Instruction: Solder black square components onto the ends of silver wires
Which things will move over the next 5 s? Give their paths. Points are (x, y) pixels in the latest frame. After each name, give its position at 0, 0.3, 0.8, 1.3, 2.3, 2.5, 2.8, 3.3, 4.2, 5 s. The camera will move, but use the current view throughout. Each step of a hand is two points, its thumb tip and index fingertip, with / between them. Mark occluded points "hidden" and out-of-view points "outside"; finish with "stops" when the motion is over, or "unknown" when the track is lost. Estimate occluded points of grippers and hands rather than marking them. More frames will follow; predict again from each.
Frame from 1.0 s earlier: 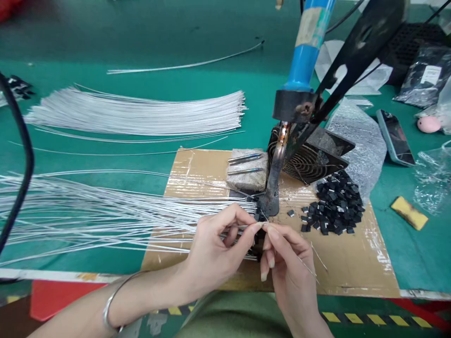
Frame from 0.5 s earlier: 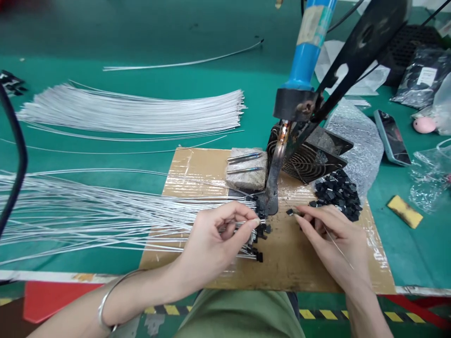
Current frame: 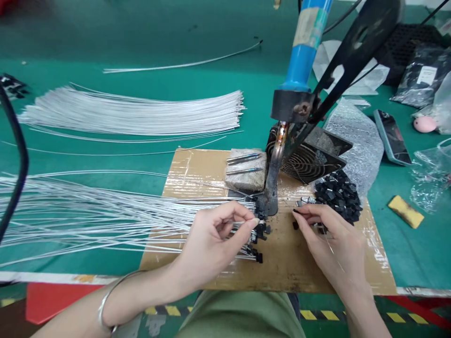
silver wire pair: (144, 208) (145, 208) (148, 209) (150, 208) (149, 199) (149, 198) (151, 195) (150, 194) (146, 193) (145, 193)
black square component: (295, 212) (290, 211) (268, 227) (266, 227) (262, 212) (261, 210) (263, 205) stops
thin solder wire: (328, 244) (326, 246) (312, 256) (306, 257) (294, 255) (296, 255) (299, 247) (302, 246) (303, 249) (297, 252)
left hand: (253, 220)/(253, 227) (254, 220)/(252, 224) (264, 228)/(261, 235) (264, 228)/(259, 236) (261, 211)/(258, 219) (261, 208)/(258, 215) (262, 203)/(258, 211) (259, 200)/(257, 208) (255, 201)/(257, 209) (255, 204)/(257, 211)
right hand: (297, 213)/(297, 214) (289, 215)/(287, 208) (272, 221)/(269, 223) (270, 222)/(266, 227) (281, 230)/(281, 242) (279, 227)/(281, 243) (279, 220)/(284, 237) (279, 219)/(284, 235) (279, 220)/(283, 235) (278, 223)/(281, 238)

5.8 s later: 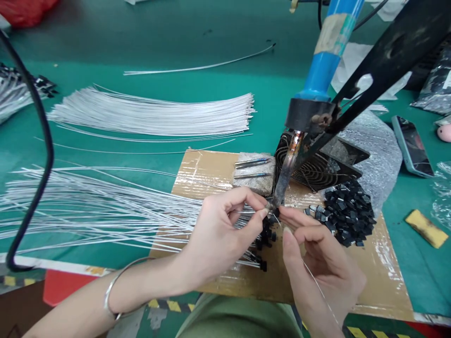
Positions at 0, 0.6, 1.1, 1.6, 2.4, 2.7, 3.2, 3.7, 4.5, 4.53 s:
silver wire pair: (155, 193) (154, 190) (153, 189) (154, 189) (153, 188) (152, 188) (151, 188) (151, 188) (129, 195) (134, 195)
thin solder wire: (305, 265) (304, 265) (302, 265) (300, 264) (298, 264) (299, 264) (299, 265) (300, 265) (346, 247) (353, 253)
left hand: (261, 211)/(264, 219) (261, 213)/(263, 219) (261, 214)/(264, 220) (259, 214)/(264, 220) (260, 214)/(265, 222) (260, 213)/(265, 221) (263, 215)/(265, 223) (264, 214)/(267, 222) (246, 218)/(254, 221) (244, 218)/(252, 217)
right hand: (283, 233)/(287, 248) (284, 233)/(286, 247) (281, 233)/(284, 248) (282, 234)/(283, 247) (279, 234)/(281, 243) (278, 232)/(280, 239) (278, 231)/(279, 239) (278, 232)/(280, 239) (353, 237)/(328, 236) (353, 237)/(328, 236)

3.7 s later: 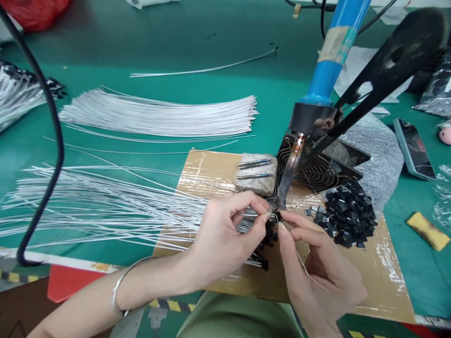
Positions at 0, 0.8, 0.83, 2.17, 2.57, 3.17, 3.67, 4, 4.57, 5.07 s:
silver wire pair: (159, 187) (137, 193) (141, 194) hidden hidden hidden hidden hidden hidden hidden
thin solder wire: (302, 264) (347, 248) (354, 253) hidden hidden (350, 292) (337, 283) (341, 280) (305, 295) (315, 303)
silver wire pair: hidden hidden hidden hidden hidden hidden (121, 147) (106, 149) (89, 215) (119, 211)
left hand: (266, 213)/(269, 221) (248, 218)/(256, 220) (246, 218)/(254, 217) (217, 128)/(217, 130) (221, 120)/(219, 115) (203, 203)/(193, 213) (216, 124)/(214, 129) (206, 126)/(206, 134) (222, 249)/(212, 261) (214, 216)/(222, 228)
right hand: (280, 231)/(282, 238) (354, 238)/(330, 236) (354, 238)/(330, 236) unknown

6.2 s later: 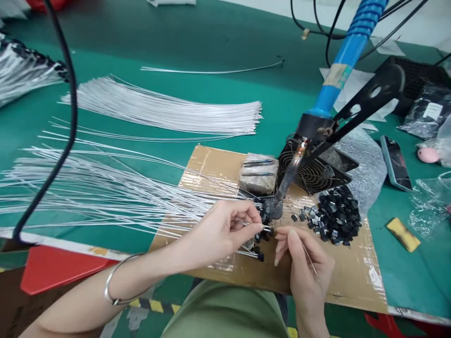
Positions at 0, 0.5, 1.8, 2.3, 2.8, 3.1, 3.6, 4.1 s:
thin solder wire: (309, 258) (302, 262) (299, 246) (298, 249) (298, 253) (299, 249) (298, 252) (317, 264)
left hand: (266, 226)/(258, 233) (266, 225)/(258, 233) (260, 223)/(255, 234) (263, 219)/(256, 228) (262, 221)/(257, 233) (261, 224)/(256, 235) (258, 221)/(255, 231) (259, 220)/(259, 228)
right hand: (291, 230)/(278, 232) (273, 231)/(266, 226) (273, 227)/(266, 228) (276, 227)/(267, 224) (272, 229)/(268, 227) (272, 228)/(268, 234) (272, 227)/(267, 227) (294, 219)/(296, 215)

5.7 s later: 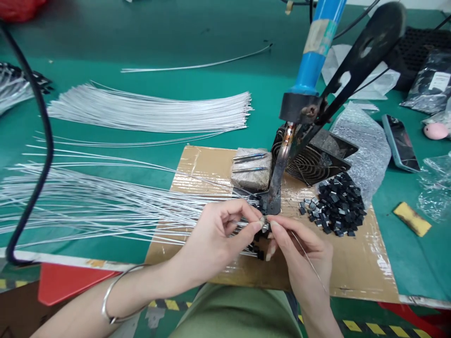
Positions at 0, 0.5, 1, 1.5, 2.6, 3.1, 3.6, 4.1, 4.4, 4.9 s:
thin solder wire: (309, 260) (310, 257) (306, 254) (306, 251) stops
silver wire pair: (151, 202) (153, 199) (155, 193) (156, 190) (157, 188) (156, 189) (155, 190) stops
black square component: (266, 225) (266, 222) (266, 210) (267, 203) stops
left hand: (266, 222)/(260, 234) (267, 218)/(263, 230) (264, 208)/(260, 218) (264, 202)/(262, 210) stops
right hand: (272, 223)/(267, 220) (298, 221)/(277, 207) (292, 225)/(289, 241) (286, 221)/(288, 237) (287, 216)/(290, 234) (286, 216)/(289, 233) (284, 217)/(288, 231) stops

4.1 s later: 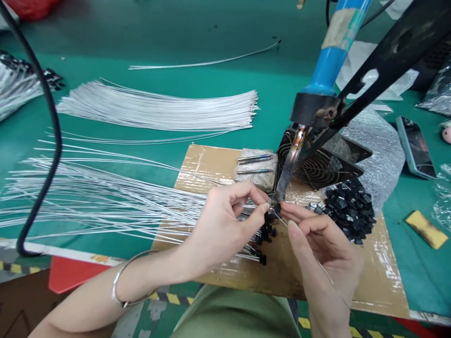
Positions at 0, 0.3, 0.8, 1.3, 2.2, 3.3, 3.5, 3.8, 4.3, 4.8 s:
thin solder wire: (316, 259) (316, 259) (316, 259) (316, 260) (314, 260) (300, 261) stops
right hand: (290, 223)/(294, 239) (289, 223)/(293, 237) (289, 224)/(292, 238) (289, 224)/(293, 238) (288, 225)/(291, 239) (282, 227)/(284, 237) (283, 227)/(284, 237) (283, 225)/(284, 236) stops

